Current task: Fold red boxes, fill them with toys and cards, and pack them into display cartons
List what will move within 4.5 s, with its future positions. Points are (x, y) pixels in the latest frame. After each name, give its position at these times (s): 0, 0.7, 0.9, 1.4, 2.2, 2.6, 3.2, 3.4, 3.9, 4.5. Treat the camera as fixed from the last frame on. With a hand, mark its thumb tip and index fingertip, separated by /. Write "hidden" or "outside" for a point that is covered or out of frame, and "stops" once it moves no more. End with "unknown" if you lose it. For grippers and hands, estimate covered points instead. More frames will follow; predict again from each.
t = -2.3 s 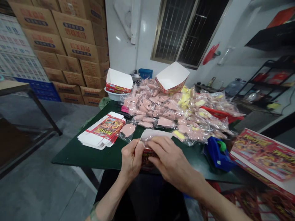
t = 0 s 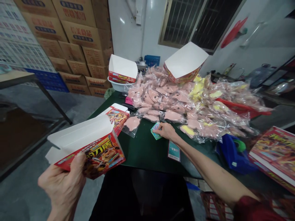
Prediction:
red printed toy box: (91, 152) (87, 151) (118, 148) (136, 143) (145, 161) (145, 152) (149, 147) (148, 148) (149, 149) (148, 151)
bunch of colorful cards: (157, 130) (164, 126) (176, 124) (165, 147) (144, 164) (144, 147) (149, 139) hidden hidden hidden
left hand: (82, 155)/(79, 162) (77, 158)/(73, 167) (107, 154)/(106, 160) (130, 150)/(127, 142) (147, 176)/(142, 157) (140, 156)/(127, 135) (133, 137)/(139, 137) (132, 136)/(134, 132) (138, 133)/(138, 136) (143, 142)/(140, 137)
right hand: (154, 132)/(158, 131) (166, 123)/(165, 124) (185, 119)/(183, 116) (174, 153)/(173, 156) (163, 170)/(150, 160) (166, 160)/(169, 149) (163, 145)/(176, 133) (161, 146)/(164, 136) (168, 146)/(167, 138) (163, 147)/(161, 142)

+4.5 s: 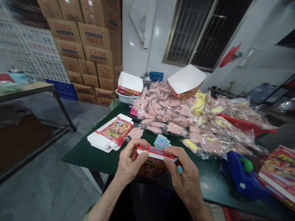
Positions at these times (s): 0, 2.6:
red printed toy box: (153, 162) (167, 157)
left hand: (148, 153)/(145, 148) (160, 156)/(159, 150)
right hand: (166, 159)/(164, 154) (245, 185)/(244, 188)

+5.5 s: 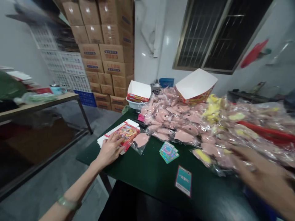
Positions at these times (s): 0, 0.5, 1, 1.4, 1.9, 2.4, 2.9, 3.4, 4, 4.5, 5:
red printed toy box: (124, 135) (121, 140) (123, 140) (150, 167) (155, 161) (153, 165) (159, 169) (159, 172) (163, 175) (162, 172) (160, 171)
left hand: (123, 145)/(125, 140) (123, 151)/(125, 145) (120, 147)/(108, 131) (146, 160)/(147, 154) (148, 161)/(147, 148) (141, 150)/(144, 148) (146, 151)/(151, 152) (152, 159)/(157, 155) (154, 159)/(158, 161) (155, 169)/(159, 161) (155, 168)/(159, 164)
right hand: (226, 152)/(224, 147) (123, 127)/(127, 124) (124, 128)/(130, 131) (157, 150)/(156, 149) (168, 155)/(175, 144) (175, 162)/(168, 156) (179, 161)/(173, 156) (179, 166)/(174, 163) (182, 168)/(177, 168) (181, 172)/(176, 167) (179, 173)/(175, 167)

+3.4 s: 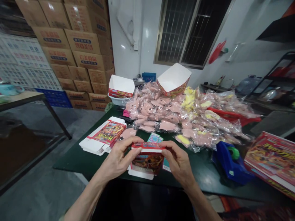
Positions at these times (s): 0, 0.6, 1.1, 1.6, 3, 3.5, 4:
left hand: (139, 149)/(144, 145) (142, 149)/(145, 150) (143, 157)/(146, 149) (143, 156)/(146, 152) unknown
right hand: (164, 150)/(160, 148) (166, 151)/(162, 152) (165, 154)/(161, 152) (164, 156)/(160, 151) (251, 159)/(252, 162) (247, 163)/(247, 163) (246, 171)/(246, 171)

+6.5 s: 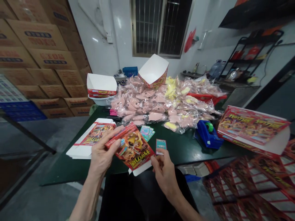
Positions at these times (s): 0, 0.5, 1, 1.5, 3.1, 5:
red printed toy box: (132, 149) (145, 148) (139, 149) (135, 149) (131, 154) hidden
pink toy in clear bag: (156, 117) (156, 117) (155, 116) (174, 102) hidden hidden
left hand: (122, 141)/(121, 132) (128, 155)/(114, 139) unknown
right hand: (152, 157)/(154, 149) (161, 141)/(156, 138) (154, 120)/(152, 114) (174, 101)/(169, 101) (150, 151)/(145, 142) (145, 135)/(145, 137)

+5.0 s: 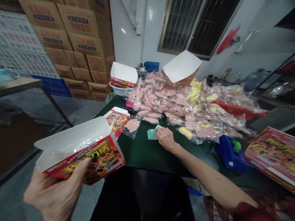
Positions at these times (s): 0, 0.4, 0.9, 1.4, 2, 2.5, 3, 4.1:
red printed toy box: hidden (114, 150) (145, 149) (145, 148) (152, 146) (155, 153) (155, 154) (154, 152)
bunch of colorful cards: (158, 130) (165, 128) (174, 138) (150, 143) hidden hidden hidden hidden
right hand: (157, 134)/(157, 136) (170, 128)/(167, 129) (190, 135)/(197, 127) (154, 148)/(147, 139) (166, 144)/(170, 134) (175, 151)/(176, 146) (173, 162)/(169, 151) (165, 157)/(165, 150)

